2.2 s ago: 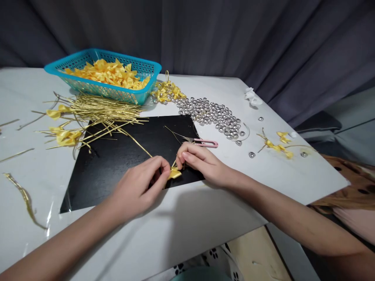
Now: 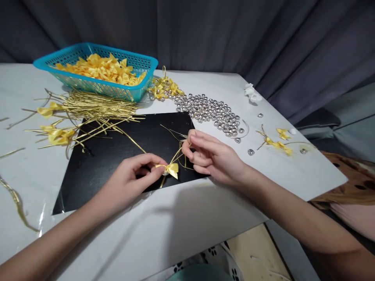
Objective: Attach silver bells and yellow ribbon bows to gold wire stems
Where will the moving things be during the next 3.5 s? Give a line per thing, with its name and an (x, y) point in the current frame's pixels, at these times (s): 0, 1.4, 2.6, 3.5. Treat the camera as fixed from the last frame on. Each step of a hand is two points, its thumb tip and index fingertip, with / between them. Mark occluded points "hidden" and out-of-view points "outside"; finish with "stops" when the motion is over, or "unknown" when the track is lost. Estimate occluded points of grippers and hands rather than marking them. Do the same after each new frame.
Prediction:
yellow ribbon bow: (172, 169) (168, 166) (172, 155) (162, 155)
gold wire stem: (179, 152) (165, 179) (182, 146) (175, 153)
left hand: (168, 167)/(169, 171) (166, 166)/(161, 175) (160, 165)/(159, 167) (157, 163)/(154, 170)
right hand: (187, 136)/(198, 146) (169, 162)/(172, 165) (207, 121)/(211, 128) (184, 145)/(187, 151)

